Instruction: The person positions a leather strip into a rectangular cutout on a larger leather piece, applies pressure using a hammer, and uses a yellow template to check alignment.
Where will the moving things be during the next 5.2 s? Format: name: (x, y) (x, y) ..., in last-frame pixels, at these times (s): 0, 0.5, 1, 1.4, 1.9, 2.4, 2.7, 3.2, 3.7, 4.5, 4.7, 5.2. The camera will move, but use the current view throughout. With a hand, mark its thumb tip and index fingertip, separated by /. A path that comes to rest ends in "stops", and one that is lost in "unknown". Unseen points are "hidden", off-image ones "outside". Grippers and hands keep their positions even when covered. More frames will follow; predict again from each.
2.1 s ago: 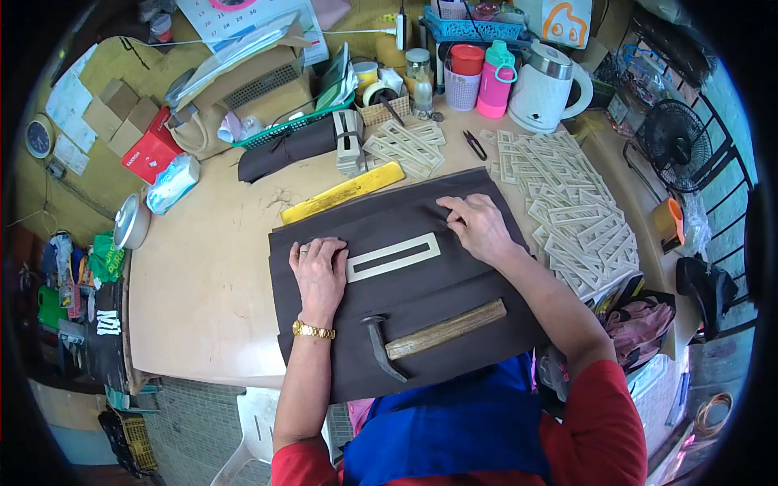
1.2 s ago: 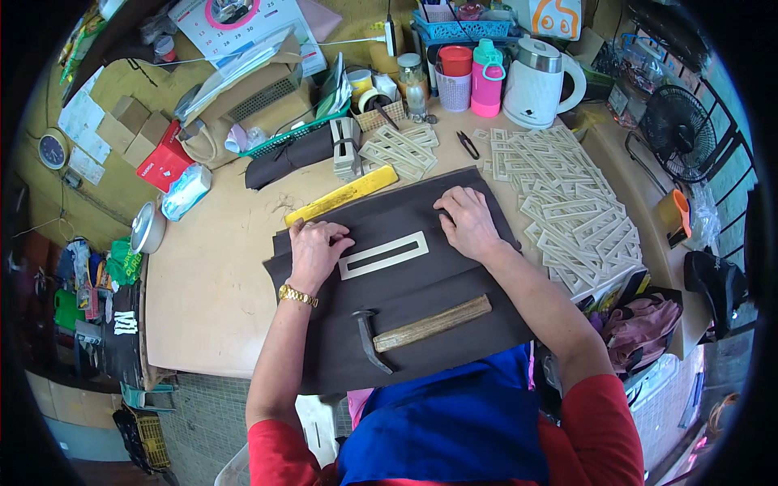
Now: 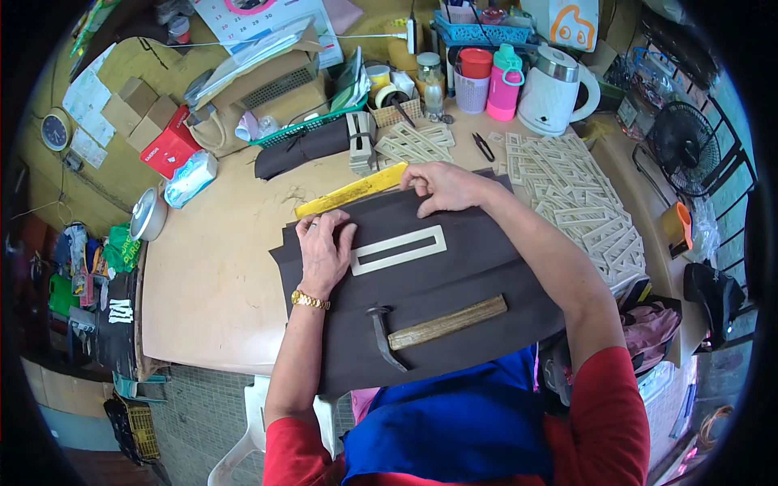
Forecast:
hammer with wooden handle: (430, 329) (430, 329) (430, 329) (421, 336) (470, 331) (478, 312) (427, 328) (434, 329) stops
yellow template strip: (351, 191) (351, 191) (351, 191) (351, 191) (351, 191) (351, 191) (351, 191) (351, 191) (345, 195) (403, 253) stops
cream slotted rectangular strip: (397, 250) (404, 253) (403, 252) (402, 252) (400, 274) hidden hidden hidden hidden hidden hidden hidden
dark brown leather sheet: (407, 270) (413, 272) (412, 274) (411, 272) (399, 300) (406, 336) (370, 334) (418, 350) (425, 335) stops
left hand: (347, 227)/(344, 217) (350, 243)/(345, 231) (358, 232)/(349, 230) (369, 228)/(366, 220) (349, 290)/(347, 282) (401, 377)/(401, 376) (416, 386)/(414, 378) (355, 358)/(350, 349) (359, 353)/(356, 347) (350, 297)/(328, 258) (354, 295)/(339, 260) (327, 260)/(323, 260)
right hand: (423, 217)/(409, 190) (429, 224)/(423, 206) (431, 209)/(425, 196) (436, 360)/(428, 331) (489, 344)/(492, 310) (497, 321)/(500, 294) (427, 339)/(426, 317) (448, 273)/(446, 256) (388, 188)/(386, 167) (483, 253)/(482, 225) (483, 274)/(481, 241) (480, 269)/(468, 237)

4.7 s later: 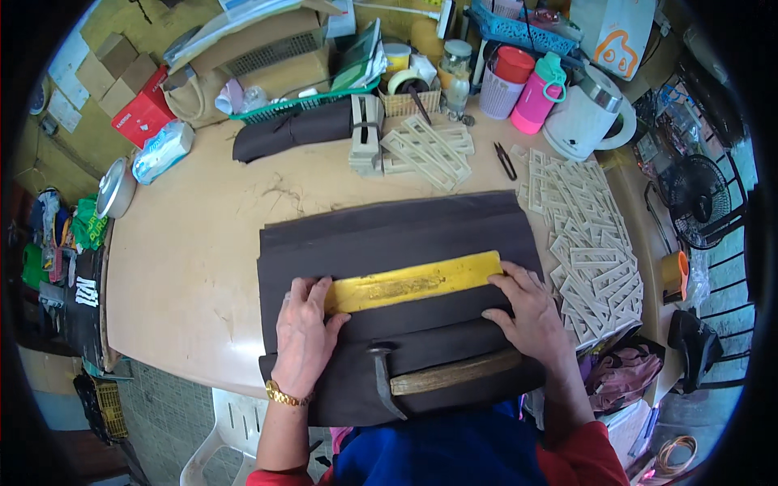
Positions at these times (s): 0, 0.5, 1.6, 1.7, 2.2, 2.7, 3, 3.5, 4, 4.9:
yellow template strip: (413, 282) (407, 283) (406, 279) (408, 278) (410, 270) (405, 254) (401, 252) (404, 247) (414, 247) (418, 244)
left hand: (345, 319)/(331, 278) (314, 273)/(309, 272) (235, 335)/(232, 326) (280, 335)/(272, 321) (328, 300)/(320, 284) (350, 313)/(335, 279) (354, 313)/(335, 276) (342, 323)/(321, 275) (337, 284)/(339, 241) (333, 284)/(337, 244)
right hand: (491, 312)/(497, 277) (488, 303)/(481, 267) (479, 289)/(476, 262) (481, 289)/(478, 261) (490, 294)/(494, 266) (497, 272)/(498, 246) (503, 269)/(501, 246) (496, 269)/(496, 242) (477, 257)/(474, 228) (501, 247)/(500, 215)

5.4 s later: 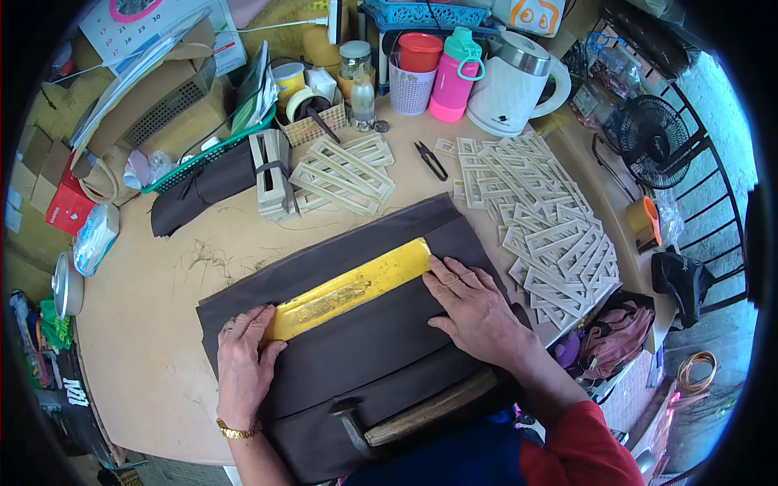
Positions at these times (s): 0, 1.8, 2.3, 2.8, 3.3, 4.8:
left hand: (278, 349)/(270, 310) (312, 365)/(292, 334) (310, 366)/(290, 335) (307, 367)/(286, 336) (310, 372)/(286, 336) (315, 375)/(288, 338)
right hand: (432, 324)/(428, 276) (413, 229)/(409, 213) (389, 163)/(395, 148) (449, 303)/(453, 281) (434, 313)/(439, 294) (443, 310)/(444, 292)

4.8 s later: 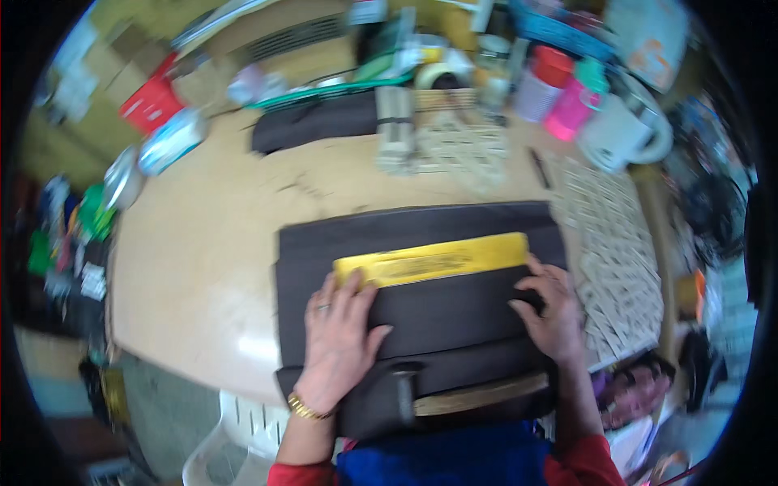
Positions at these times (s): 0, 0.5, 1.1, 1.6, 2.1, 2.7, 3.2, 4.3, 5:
cream slotted rectangular strip: hidden (456, 155) (456, 155) (450, 150) (413, 354) (455, 418) (449, 303) (431, 296) (445, 293)
left hand: (380, 329)/(369, 285) (392, 324)/(377, 282) (384, 327)/(371, 281) (376, 320)/(361, 270) (356, 348)/(348, 321) (376, 402)/(374, 395) (382, 300)/(356, 298) (389, 315)/(388, 301) (381, 317)/(380, 300)
right hand: (517, 306)/(525, 288) (527, 302)/(533, 288) (526, 305)/(530, 284) (459, 175)/(469, 170) (496, 303)/(485, 297) (513, 376)/(509, 377) (500, 268)/(507, 261) (501, 290)/(505, 286) (491, 297)/(491, 285)

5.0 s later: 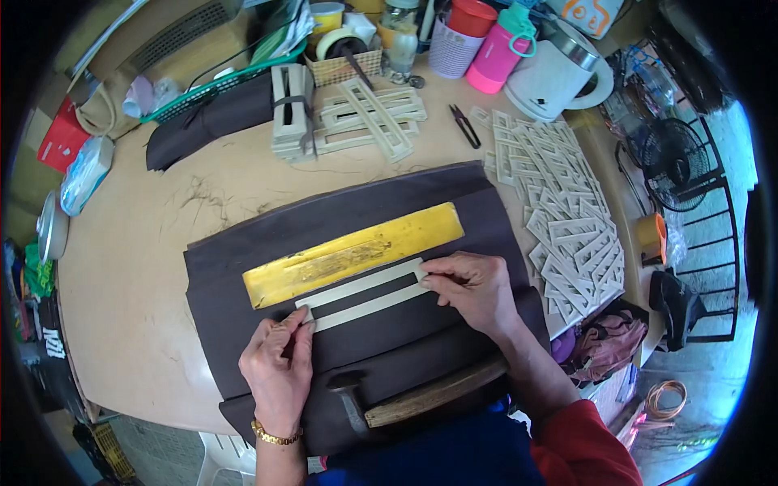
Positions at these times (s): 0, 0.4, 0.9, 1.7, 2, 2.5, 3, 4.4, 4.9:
left hand: (307, 328)/(300, 309) (306, 327)/(299, 309) (307, 325)/(301, 309) (311, 326)/(303, 310) (312, 323)/(306, 308) (315, 322)/(311, 307) (314, 323)/(310, 308) (324, 327)/(336, 304) (340, 310)/(343, 288)
right hand: (426, 281)/(423, 267) (423, 279)/(422, 271) (424, 278)/(423, 272) (426, 275)/(427, 273) (426, 275)/(429, 272) (432, 272)/(430, 268) (433, 271)/(431, 268) (416, 282)/(419, 270) (361, 289)/(362, 278)

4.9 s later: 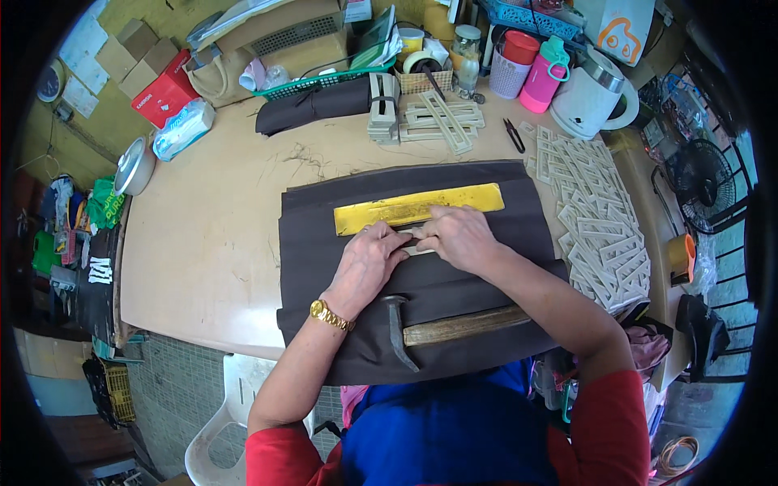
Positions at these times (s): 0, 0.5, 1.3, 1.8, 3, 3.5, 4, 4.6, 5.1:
hammer with wooden handle: (449, 328) (449, 328) (449, 328) (449, 328) (449, 328) (449, 328) (449, 328) (483, 347) (513, 310)
yellow template strip: (417, 207) (417, 207) (417, 207) (438, 157) (374, 158) stops
cream slotted rectangular strip: (416, 241) (429, 235) (412, 236) (419, 235) (422, 236) (422, 235) (421, 235) (429, 271) hidden
dark brown leather sheet: (416, 264) (416, 264) (416, 264) (416, 264) (421, 245) (423, 249) (420, 257) (428, 309) (416, 334)
left hand: (402, 256)/(408, 238) (400, 252)/(405, 238) (345, 266)/(351, 256) (350, 219)/(347, 195) (361, 227)/(360, 210) (361, 220)/(358, 214) (367, 221)/(360, 218) (367, 291)/(367, 289) (385, 375)/(391, 370)
right hand: (421, 244)/(423, 237) (476, 235)/(475, 226) (445, 258)/(434, 236) (450, 177)/(445, 150) (469, 208)/(461, 194) (466, 205)/(462, 184) (465, 246)/(466, 226) (502, 356)/(513, 328) (524, 326)/(537, 300)

